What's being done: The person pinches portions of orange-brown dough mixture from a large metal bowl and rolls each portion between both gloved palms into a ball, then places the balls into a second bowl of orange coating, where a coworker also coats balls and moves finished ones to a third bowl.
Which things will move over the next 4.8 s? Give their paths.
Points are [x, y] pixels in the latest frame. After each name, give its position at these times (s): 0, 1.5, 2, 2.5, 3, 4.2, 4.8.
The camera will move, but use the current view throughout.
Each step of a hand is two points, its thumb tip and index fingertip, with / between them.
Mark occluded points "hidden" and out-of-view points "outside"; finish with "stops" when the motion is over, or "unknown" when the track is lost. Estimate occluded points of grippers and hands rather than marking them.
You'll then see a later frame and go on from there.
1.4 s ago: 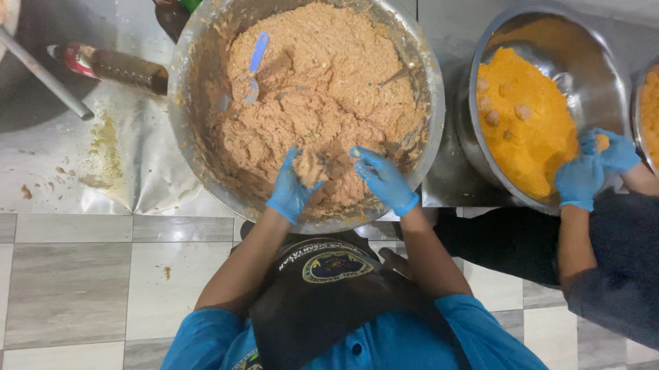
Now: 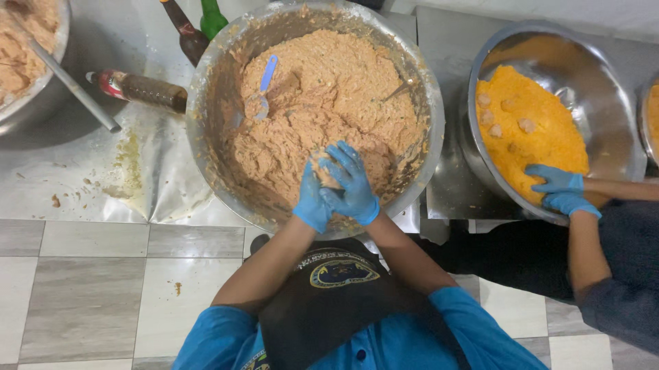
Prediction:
handful of orange-brown dough: [325, 173] [365, 156] [334, 173] [324, 168] [325, 176] [352, 195] [359, 208]
left hand: [311, 152]/[330, 148] [343, 162]/[343, 145] [323, 155]/[340, 150] [305, 145]/[328, 141] [331, 160]/[333, 157] [365, 182]/[360, 174] [372, 188]/[372, 182]
right hand: [331, 180]/[334, 155] [380, 142]/[366, 136] [342, 159]/[343, 143] [353, 155]/[346, 133] [393, 153]/[376, 131] [431, 161]/[400, 147] [399, 151]/[367, 150]

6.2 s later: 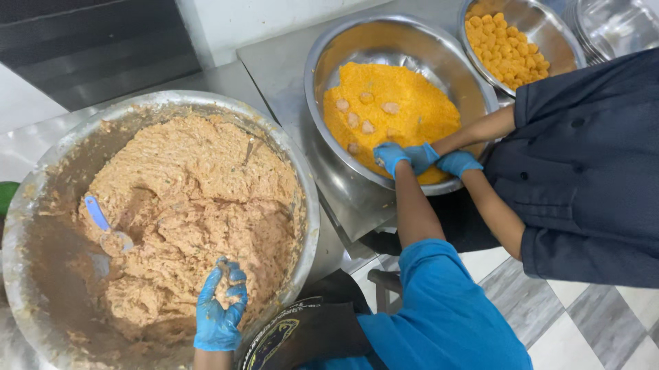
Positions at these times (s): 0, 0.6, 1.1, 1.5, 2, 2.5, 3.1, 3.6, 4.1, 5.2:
handful of orange-brown dough: [226, 288] [248, 278] [260, 270] [274, 262] [290, 272] [276, 284] [245, 288] [234, 273] [251, 267] [247, 288]
small dough ball: hidden hidden [180, 303] [217, 290] [221, 279] hidden hidden [394, 163] stops
small dough ball: hidden hidden hidden hidden hidden hidden hidden hidden [228, 268] [310, 201]
left hand: [216, 273]/[223, 261] [249, 262]/[244, 252] [268, 252]/[260, 243] [284, 247]/[275, 243] [292, 245]/[290, 233] [250, 249]/[277, 249] [239, 270]/[240, 258] [250, 269]/[242, 254] [269, 252]/[259, 253] [232, 252]/[255, 260]
right hand: [367, 151]/[370, 151] [383, 131]/[377, 124] [360, 134]/[352, 128] [337, 144]/[327, 138] [260, 212]/[247, 237] [279, 239]/[253, 240] [383, 155]/[385, 155] [401, 138]/[410, 130] [354, 155]/[350, 146] [311, 187]/[298, 186]

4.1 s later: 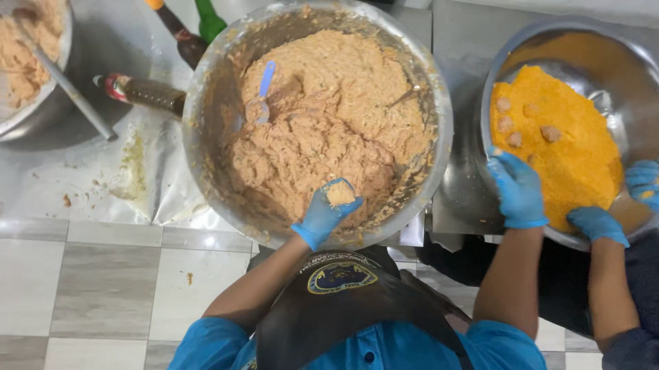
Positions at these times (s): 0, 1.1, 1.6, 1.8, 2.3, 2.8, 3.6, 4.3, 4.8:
handful of orange-brown dough: [339, 203] [329, 218] [290, 221] [280, 228] [291, 204] [324, 183] [331, 186] [343, 188] [330, 166]
small dough ball: [340, 192] [436, 180] [558, 163] [567, 148] [563, 136] [563, 136] [563, 136] hidden hidden
left hand: [361, 201]/[352, 196] [333, 182]/[348, 200] [292, 198]/[301, 197] [279, 206]/[285, 205] [306, 208]/[300, 191] [340, 186]/[331, 166] [302, 159]/[340, 154] [313, 161]/[351, 157] [304, 148]/[329, 138]
right hand: [491, 164]/[491, 153] [427, 168]/[416, 160] [539, 141]/[540, 144] [556, 125]/[551, 130] [595, 126]/[593, 123] [532, 138]/[524, 126] [339, 209]/[345, 157] [351, 196]/[347, 159] [340, 168]/[330, 137]

